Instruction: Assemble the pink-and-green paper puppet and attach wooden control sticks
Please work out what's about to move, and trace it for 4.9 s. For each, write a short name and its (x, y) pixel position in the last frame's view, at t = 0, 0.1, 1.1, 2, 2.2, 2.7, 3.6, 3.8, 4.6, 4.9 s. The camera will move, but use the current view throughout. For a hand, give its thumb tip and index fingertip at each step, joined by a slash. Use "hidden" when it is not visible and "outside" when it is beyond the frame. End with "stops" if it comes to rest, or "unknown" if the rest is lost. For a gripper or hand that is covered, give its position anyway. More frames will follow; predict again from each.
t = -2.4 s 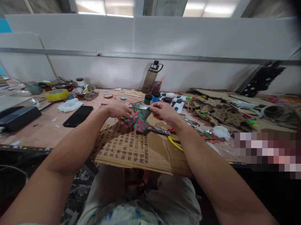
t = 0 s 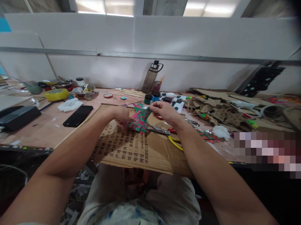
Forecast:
pink-and-green paper puppet: (139, 117) (139, 117) (143, 115) (143, 110) (142, 107) (142, 105) (141, 96) (141, 94) (140, 89) (140, 89)
left hand: (136, 122)/(130, 121) (135, 125)/(128, 125) (141, 114)/(140, 113) (144, 112)/(143, 110) (143, 111)/(142, 109) (143, 108)/(139, 107) (144, 100)/(139, 101) (145, 100)/(139, 101) stops

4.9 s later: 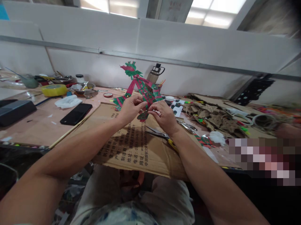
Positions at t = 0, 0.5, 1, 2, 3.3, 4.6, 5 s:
pink-and-green paper puppet: (143, 90) (143, 90) (143, 88) (146, 99) (139, 93) stops

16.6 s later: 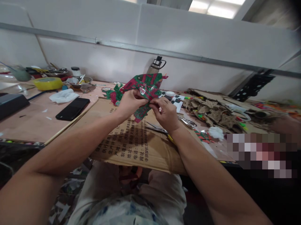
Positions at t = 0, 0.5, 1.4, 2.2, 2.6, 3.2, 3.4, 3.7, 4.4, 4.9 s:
pink-and-green paper puppet: (142, 89) (144, 89) (143, 90) (139, 95) (139, 93) (141, 96) (142, 96) (144, 94) (143, 94) (143, 98)
left hand: (149, 102)/(145, 99) (150, 104)/(148, 98) (152, 100)/(148, 96) (150, 100)/(146, 99) (151, 99)/(148, 97) (152, 101)/(149, 99) (152, 99)/(151, 97) (152, 99)/(153, 97) (148, 103)/(148, 104) (148, 105)/(149, 106)
right hand: (150, 105)/(149, 105) (151, 104)/(151, 105) (151, 105)/(152, 104) (150, 105)/(150, 104) (150, 104)/(151, 103) (150, 105)/(150, 104) (150, 104)/(152, 103) (150, 103)/(156, 101) (146, 105)/(144, 105) (145, 108)/(143, 109)

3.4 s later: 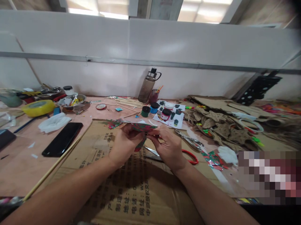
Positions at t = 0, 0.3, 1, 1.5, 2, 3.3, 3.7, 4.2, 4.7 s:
left hand: (149, 133)/(147, 128) (148, 132)/(150, 127) (145, 133)/(145, 132) (145, 135)/(146, 134) (143, 136)/(146, 134) (147, 132)/(142, 142) (144, 127)/(141, 132) (143, 131)/(135, 138) (145, 137)/(135, 141)
right hand: (147, 136)/(149, 136) (146, 134)/(153, 131) (142, 137)/(141, 134) (142, 138)/(140, 137) (143, 141)/(140, 135) (144, 135)/(142, 137) (143, 135)/(144, 138) (139, 139)/(143, 143) (138, 139)/(142, 142)

